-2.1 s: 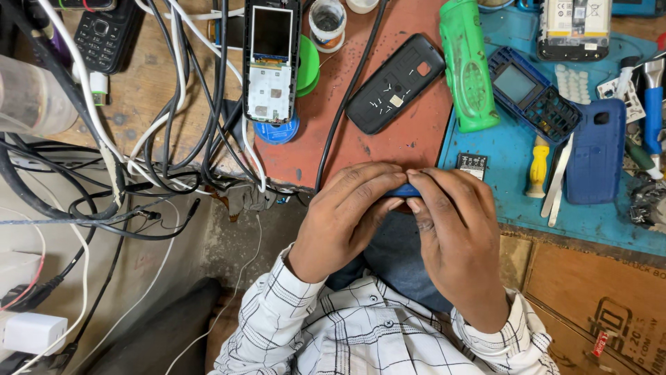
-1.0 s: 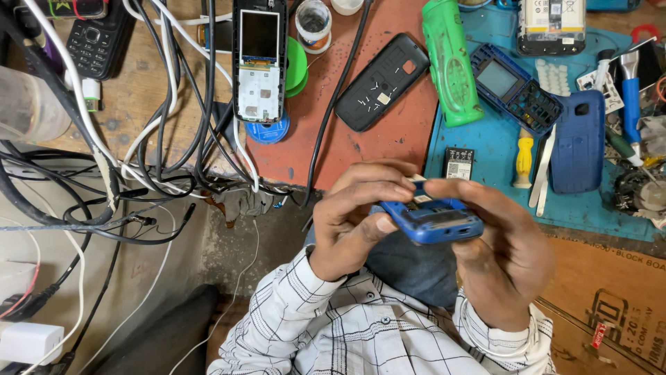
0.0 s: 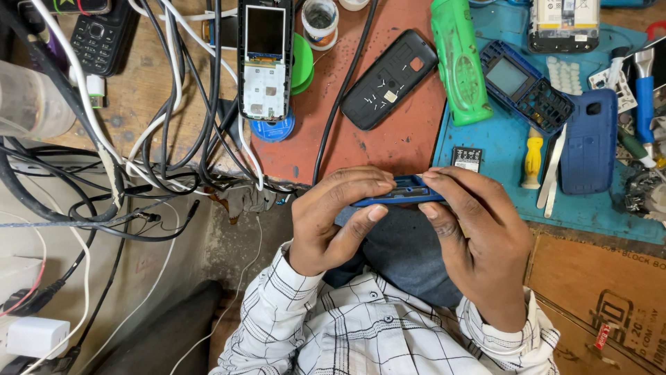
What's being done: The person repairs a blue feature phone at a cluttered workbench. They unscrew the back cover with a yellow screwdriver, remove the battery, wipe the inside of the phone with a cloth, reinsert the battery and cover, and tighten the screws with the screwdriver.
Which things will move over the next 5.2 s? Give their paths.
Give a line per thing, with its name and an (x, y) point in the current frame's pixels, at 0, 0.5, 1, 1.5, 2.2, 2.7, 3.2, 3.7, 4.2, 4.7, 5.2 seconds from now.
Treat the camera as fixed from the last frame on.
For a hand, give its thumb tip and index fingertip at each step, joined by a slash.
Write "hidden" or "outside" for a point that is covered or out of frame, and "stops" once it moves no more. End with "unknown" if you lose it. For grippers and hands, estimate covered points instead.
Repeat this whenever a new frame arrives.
blue feature phone: (402, 192) (406, 209) (351, 145) (343, 131) (364, 130) (434, 134) (437, 135) (438, 136) (438, 137) (431, 135) (405, 138)
small SIM card: (390, 96) (390, 96) (390, 96) (403, 115) (420, 142) (445, 150) hidden hidden hidden (413, 153) (386, 159)
left hand: (381, 209)/(383, 184) (350, 239)/(374, 206) (333, 173)/(335, 116) (282, 157)/(329, 100) (302, 147)/(349, 94) (362, 126)/(424, 97) (364, 122)/(430, 91) (365, 118)/(435, 91) (364, 122)/(437, 99) (362, 128)/(426, 100) (334, 138)/(393, 103)
right hand: (424, 201)/(434, 172) (456, 215)/(457, 190) (415, 108)/(409, 93) (398, 93)/(407, 86) (427, 156)/(431, 131) (452, 150)/(459, 137) (432, 154)/(435, 140) (434, 152)/(438, 138) (429, 148)/(436, 131) (431, 200)/(426, 172) (461, 208)/(479, 161)

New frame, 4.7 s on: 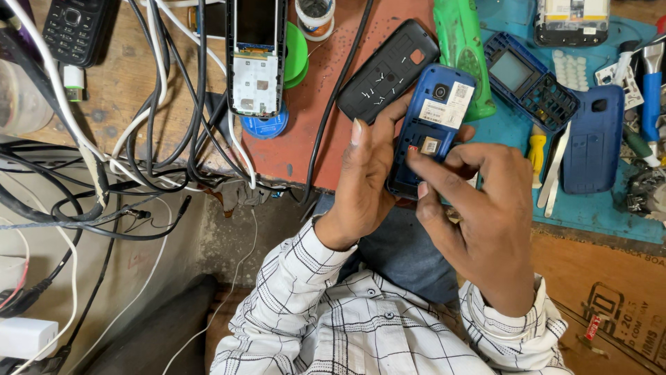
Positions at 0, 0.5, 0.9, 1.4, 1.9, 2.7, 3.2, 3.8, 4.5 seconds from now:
blue feature phone: (431, 131) (404, 133) (411, 132) (432, 139) (429, 141) (418, 131) (411, 139) (416, 141) (392, 145)
black phone battery: (468, 168) (468, 168) (478, 139) (458, 158) (414, 173) (407, 163) (404, 170) (408, 171) (396, 173)
small SIM card: (412, 150) (384, 156) (390, 155) (410, 159) hidden hidden hidden hidden hidden
left hand: (359, 123)/(426, 94) (331, 134)/(392, 96) (338, 133)/(402, 95) (353, 133)/(423, 98) (376, 133)/(419, 102) (375, 129)/(412, 95) (408, 148)/(406, 94) (411, 150)/(413, 105) (393, 151)/(394, 104)
right hand: (430, 198)/(425, 169) (459, 204)/(479, 158) (488, 144)/(496, 135) (500, 135)/(495, 126) (415, 177)/(436, 146) (391, 243)/(411, 178) (475, 230)/(483, 188) (453, 223)/(465, 185) (478, 218)/(492, 193)

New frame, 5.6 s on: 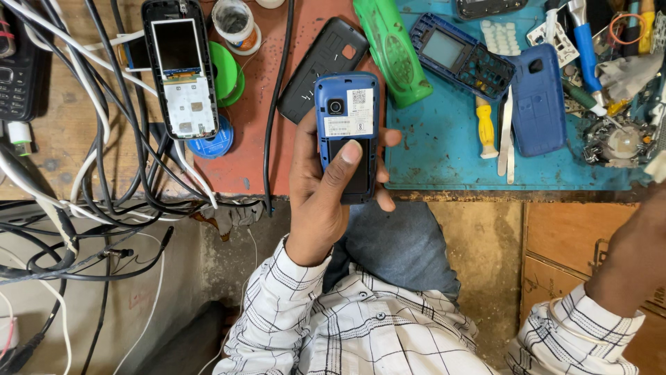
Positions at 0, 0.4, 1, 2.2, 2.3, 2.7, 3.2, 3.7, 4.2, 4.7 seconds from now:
blue feature phone: (348, 138) (390, 141) (434, 109) (402, 97) (403, 100) (424, 112) (404, 127) (380, 133) (388, 152) (376, 143)
black phone battery: (351, 168) (386, 175) (422, 144) (404, 130) (402, 134) (421, 144) (399, 162) (381, 169) (380, 185) (381, 173)
cream paper piece: hidden (525, 164) (455, 140) (606, 110) (629, 125) (623, 107) stops
tiny folded paper scrap: hidden hidden hidden hidden hidden hidden (463, 171) (444, 191) (432, 184) (429, 172)
left hand: (351, 149)/(342, 104) (427, 188)/(407, 129) (452, 150)/(431, 89) (453, 137)/(430, 121) (447, 139)/(426, 124) (460, 152)/(445, 126) (444, 179)/(437, 160) (426, 188)/(412, 135) (418, 193)/(407, 158) (417, 180)/(409, 122)
right hand: (655, 180)/(643, 183) (557, 172)/(544, 170) (476, 147)/(486, 128) (583, 140)/(579, 140) (626, 139)/(608, 137) (637, 154)/(632, 131) (479, 175)/(468, 171) (449, 193)/(457, 175) (439, 190)/(454, 169) (428, 183)/(442, 172)

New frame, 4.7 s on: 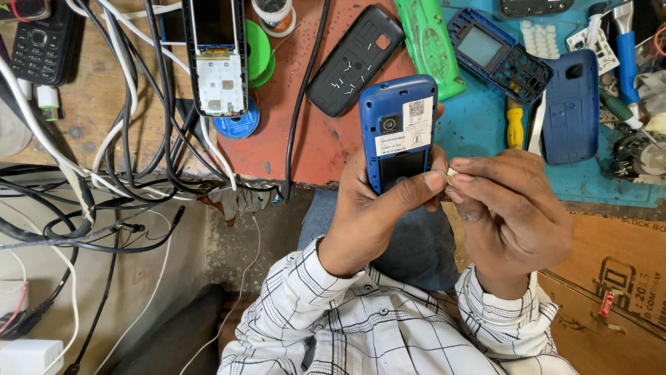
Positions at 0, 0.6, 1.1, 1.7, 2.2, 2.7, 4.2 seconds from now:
blue feature phone: (400, 139) (394, 137) (408, 141) (402, 146) (414, 146) (409, 148) (418, 151)
black phone battery: (402, 170) (399, 170) (409, 175) (409, 179) (411, 182) (408, 181) (414, 189)
tiny folded paper scrap: (451, 173) (463, 195) (465, 194) (461, 192) (476, 191) (479, 158) hidden
left hand: (439, 179)/(434, 121) (438, 178)/(433, 157) (451, 198)/(439, 128) (446, 193)/(435, 139) (415, 174)/(439, 148) (427, 182)/(434, 144) (404, 166)/(430, 138)
right hand: (447, 184)/(464, 174) (476, 190)/(523, 187) (475, 189)/(542, 170) (474, 204)/(545, 187) (492, 182)/(552, 171) (487, 169)/(542, 168) (466, 165)/(480, 154)

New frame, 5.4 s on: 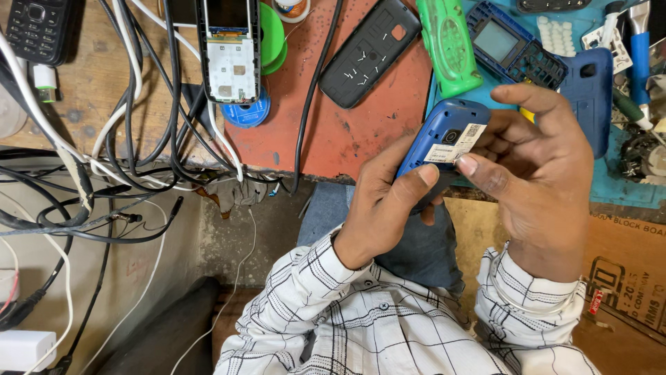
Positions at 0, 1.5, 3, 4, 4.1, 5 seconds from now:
blue feature phone: (437, 151) (433, 148) (447, 149) (440, 147) (437, 142) (425, 142)
black phone battery: (433, 189) (427, 186) (446, 179) (426, 180) (423, 175) (416, 170)
left hand: (429, 170)/(448, 140) (420, 162)/(441, 128) (436, 169)/(442, 124) (439, 189)/(422, 118) (439, 186)/(423, 115) (425, 179)/(414, 109)
right hand: (464, 160)/(502, 99) (460, 163)/(460, 151) (466, 171)/(454, 103) (459, 164)/(458, 114) (454, 162)/(456, 107) (445, 155)/(436, 115)

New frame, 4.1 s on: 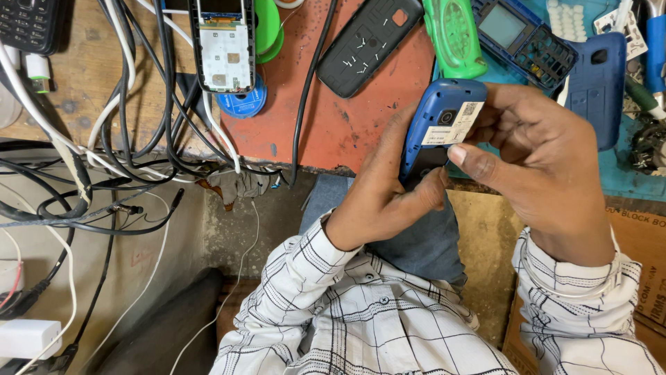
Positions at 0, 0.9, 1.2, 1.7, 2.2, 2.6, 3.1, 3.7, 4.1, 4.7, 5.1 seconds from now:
blue feature phone: (440, 133) (427, 133) (418, 129) (369, 131) (392, 150) (393, 139) (390, 141) (392, 141) (400, 138) (387, 154) (398, 136)
black phone battery: (426, 167) (418, 162) (411, 156) (386, 156) (372, 173) (380, 146) (388, 146) (392, 147) (392, 145) (385, 155) (392, 140)
yellow screwdriver: hidden (534, 114) (534, 114) (534, 114) (605, 144) (575, 126) (486, 39) (467, 36) (505, 21) (348, 53) (428, 58)
left hand: (442, 178)/(426, 105) (427, 171)/(416, 99) (420, 161)/(408, 100) (346, 146)/(328, 78) (402, 172)/(378, 104) (398, 172)/(394, 102) (408, 169)/(395, 116) (410, 171)/(396, 121) (410, 170)/(396, 122) (407, 163)/(386, 125) (408, 168)/(377, 135)
right hand: (457, 153)/(461, 96) (448, 147)/(440, 105) (439, 149)/(445, 97) (480, 153)/(516, 132) (597, 158)/(620, 147) (541, 153)/(626, 148) (442, 69)/(550, 48) (432, 71)/(526, 34) (482, 58)/outside (373, 61)/outside (413, 69)/outside

